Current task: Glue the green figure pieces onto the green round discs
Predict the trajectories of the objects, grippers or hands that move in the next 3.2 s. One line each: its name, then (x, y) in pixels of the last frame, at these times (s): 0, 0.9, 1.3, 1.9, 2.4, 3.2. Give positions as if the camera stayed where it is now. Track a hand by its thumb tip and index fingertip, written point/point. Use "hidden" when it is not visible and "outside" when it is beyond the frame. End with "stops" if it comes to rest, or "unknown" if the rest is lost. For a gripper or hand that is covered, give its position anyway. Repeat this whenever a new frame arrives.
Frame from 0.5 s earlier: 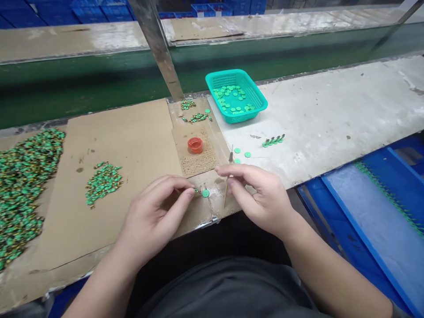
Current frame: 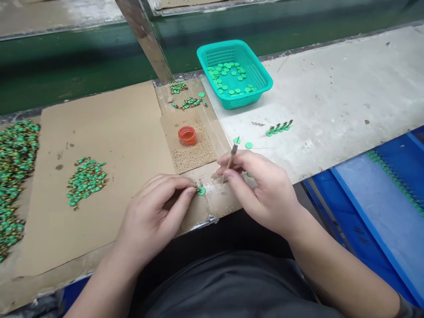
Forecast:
wooden glue applicator with metal tip: (231, 161) (239, 168) (228, 171) (214, 181) (231, 163) (223, 173)
right hand: (227, 170)/(220, 174) (215, 183)/(216, 187) (200, 191)/(197, 182) (196, 193)/(195, 198) (203, 187)/(209, 195) (196, 191)/(198, 195)

